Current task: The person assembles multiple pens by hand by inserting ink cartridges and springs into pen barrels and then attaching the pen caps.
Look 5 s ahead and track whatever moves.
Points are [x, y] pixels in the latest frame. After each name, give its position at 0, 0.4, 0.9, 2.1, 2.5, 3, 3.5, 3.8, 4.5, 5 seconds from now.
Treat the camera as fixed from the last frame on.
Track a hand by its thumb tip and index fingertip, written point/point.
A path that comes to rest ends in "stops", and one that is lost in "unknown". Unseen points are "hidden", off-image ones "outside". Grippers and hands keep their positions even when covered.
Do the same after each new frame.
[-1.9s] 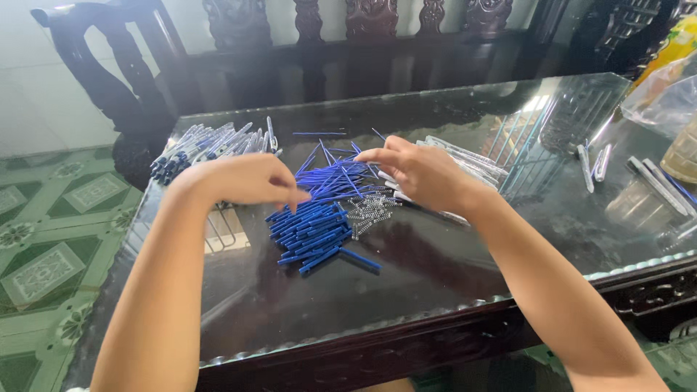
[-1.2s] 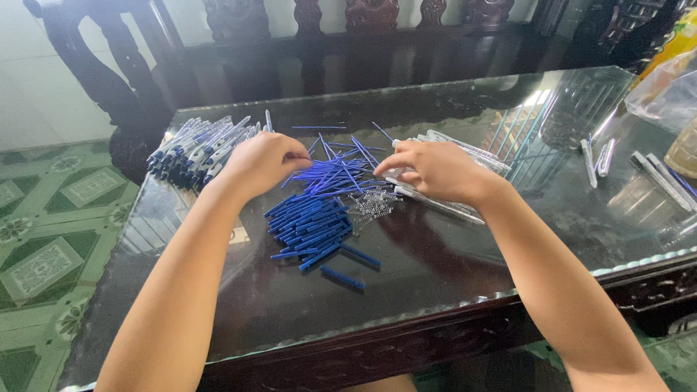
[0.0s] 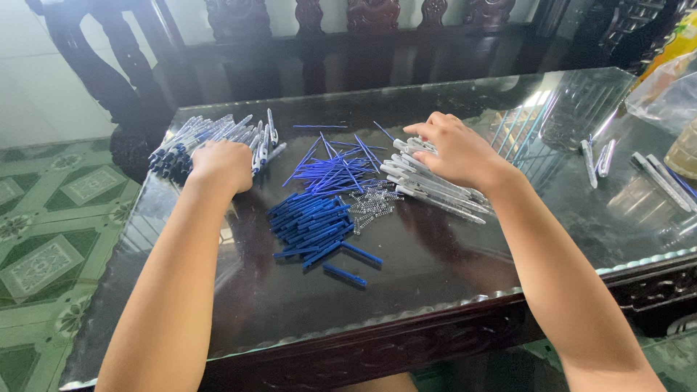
clear and blue ballpoint pen: [265, 159] [248, 168] [362, 149] [395, 162] [383, 169] [407, 177] [428, 138] hidden hidden hidden
clear and blue ballpoint pen: hidden hidden hidden hidden hidden hidden hidden [259, 141] [257, 124] [345, 122]
left hand: [249, 166]/[236, 166] [230, 169]/[218, 165] [352, 160]/[341, 153] [306, 214]/[287, 207] [367, 182]/[364, 186] [319, 162]/[315, 162] [296, 155]/[276, 148] [283, 167]/[265, 153] [246, 140]/[241, 141] [312, 143]/[310, 136]
right hand: [416, 155]/[410, 134] [410, 148]/[403, 127] [377, 150]/[370, 152] [383, 173]/[382, 161] [373, 179]/[372, 168] [403, 187]/[391, 183] [437, 148]/[416, 136] [432, 145]/[420, 129] [434, 143]/[428, 126] [428, 117]/[430, 84]

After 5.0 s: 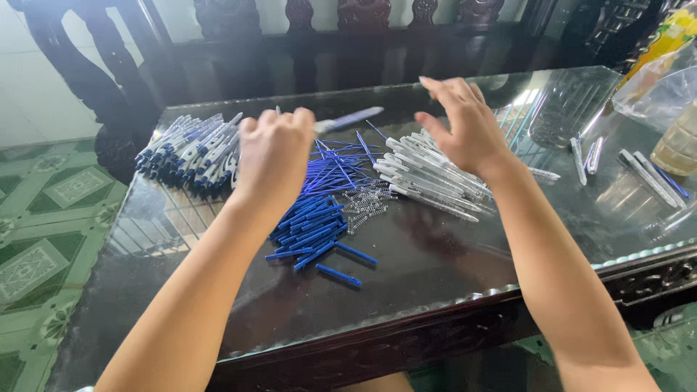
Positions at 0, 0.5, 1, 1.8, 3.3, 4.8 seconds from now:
clear and blue ballpoint pen: [335, 122] [366, 149] [356, 159] [379, 164] hidden hidden
clear and blue ballpoint pen: [272, 146] [272, 146] hidden hidden [271, 151] [372, 157]
left hand: [303, 143]/[300, 136] [350, 152]/[344, 160] [321, 160]/[318, 183] [321, 160]/[328, 175] [257, 171]/[261, 166] [339, 159]/[333, 192]
right hand: [419, 118]/[421, 84] [373, 151]/[363, 147] [360, 166]/[339, 155] [380, 169]/[351, 163] [436, 143]/[428, 125] [367, 160]/[352, 154]

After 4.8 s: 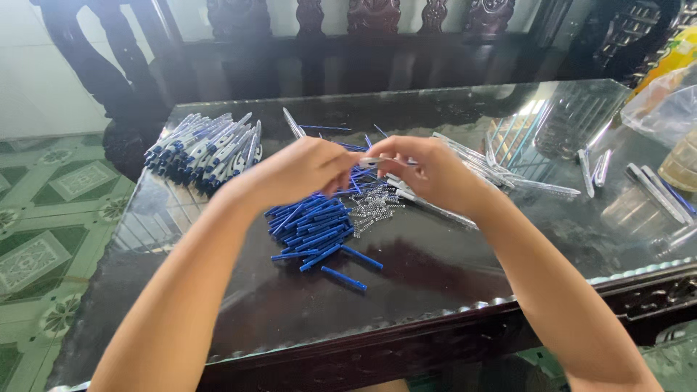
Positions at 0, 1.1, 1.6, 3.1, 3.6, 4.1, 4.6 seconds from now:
clear and blue ballpoint pen: [383, 161] [393, 168] [408, 173] hidden hidden hidden hidden
clear and blue ballpoint pen: [294, 125] [294, 125] [294, 125] [354, 152] [344, 167] [392, 155] [407, 160]
blue plastic pen insert: hidden hidden hidden hidden hidden [288, 180] [294, 144]
left hand: [351, 162]/[343, 194] [347, 171]/[347, 185] [317, 163]/[310, 171] [324, 159]/[328, 156] [309, 169]/[295, 182] [288, 187]/[290, 199] [269, 143]/[268, 171]
right hand: [378, 164]/[363, 158] [403, 164]/[365, 165] [411, 185]/[397, 182] [374, 161]/[357, 149] [362, 174]/[354, 166] [395, 166]/[388, 158] [411, 166]/[383, 158]

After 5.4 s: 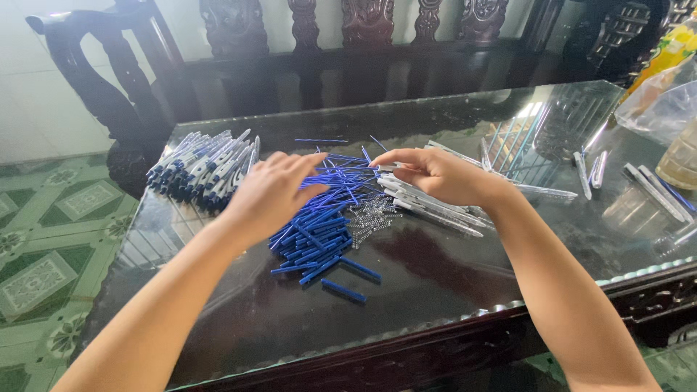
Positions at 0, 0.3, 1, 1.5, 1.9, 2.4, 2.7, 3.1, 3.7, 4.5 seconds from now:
clear and blue ballpoint pen: [403, 170] [405, 179] [419, 182] hidden hidden hidden hidden hidden hidden hidden
clear and blue ballpoint pen: hidden hidden hidden hidden [245, 164] [257, 157] [353, 177] [353, 190] [351, 209] [368, 197]
left hand: [322, 189]/[324, 161] [314, 181]/[316, 183] [253, 180]/[242, 173] [254, 197]/[239, 195] [256, 192]/[237, 188] [240, 196]/[245, 200] [330, 180]/[322, 193] [344, 189]/[319, 202] [345, 216]/[324, 224] [347, 206]/[337, 217]
right hand: [397, 174]/[372, 170] [396, 189]/[372, 183] [417, 193]/[403, 186] [434, 165]/[424, 152] [422, 169]/[418, 151] [413, 151]/[408, 129] [369, 178]/[356, 171] [367, 189]/[362, 195] [357, 209]/[342, 208] [364, 207]/[351, 200]

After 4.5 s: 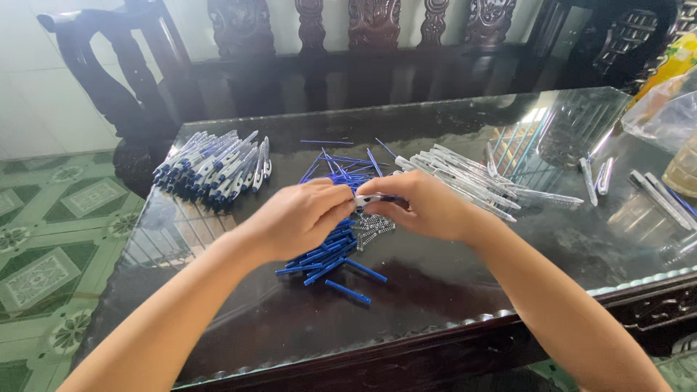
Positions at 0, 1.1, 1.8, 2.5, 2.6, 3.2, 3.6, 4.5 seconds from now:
clear and blue ballpoint pen: [372, 199] [387, 182] [404, 197] [432, 161] hidden hidden hidden hidden
clear and blue ballpoint pen: hidden hidden hidden [273, 160] [274, 159] [285, 159] [366, 180] [368, 187]
left hand: [351, 207]/[341, 219] [318, 208]/[297, 213] [302, 194]/[298, 178] [268, 182]/[265, 188] [271, 185]/[270, 188] [262, 182]/[262, 172] [341, 175]/[343, 182] [303, 189]/[292, 219]
right hand: [368, 209]/[355, 202] [389, 176]/[358, 170] [399, 205]/[390, 194] [431, 163]/[419, 157] [445, 158]/[434, 148] [426, 170]/[419, 145] [373, 186]/[364, 175] [368, 194]/[340, 185]

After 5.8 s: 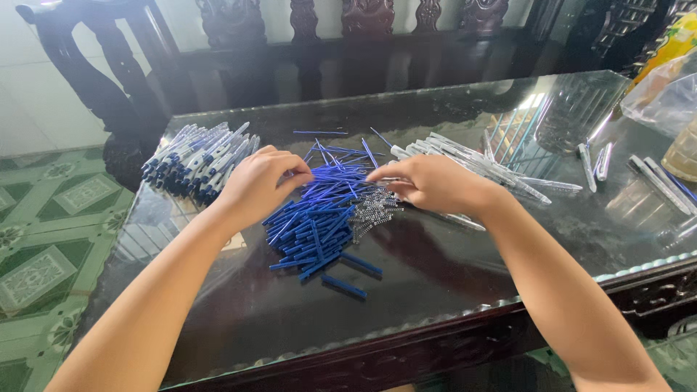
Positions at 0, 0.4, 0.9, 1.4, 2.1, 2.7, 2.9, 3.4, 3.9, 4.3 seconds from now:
clear and blue ballpoint pen: [394, 182] [398, 186] [433, 146] hidden hidden hidden hidden hidden hidden hidden
clear and blue ballpoint pen: hidden hidden hidden [226, 150] [292, 132] [365, 182] [364, 192] [371, 177] [385, 170] [371, 188]
left hand: [307, 179]/[304, 181] [300, 173]/[293, 170] [236, 172]/[223, 161] [239, 179]/[220, 172] [272, 138]/[259, 122] [338, 178]/[325, 193] [339, 197]/[326, 206] [316, 186]/[308, 208] [306, 229]/[286, 228] [344, 203]/[342, 209]
right hand: [392, 193]/[372, 186] [401, 197]/[393, 183] [427, 151]/[419, 145] [423, 160]/[417, 141] [393, 152]/[389, 112] [369, 181]/[371, 187] [363, 189]/[364, 195] [371, 181]/[348, 175] [380, 179]/[373, 169] [367, 197]/[358, 190]

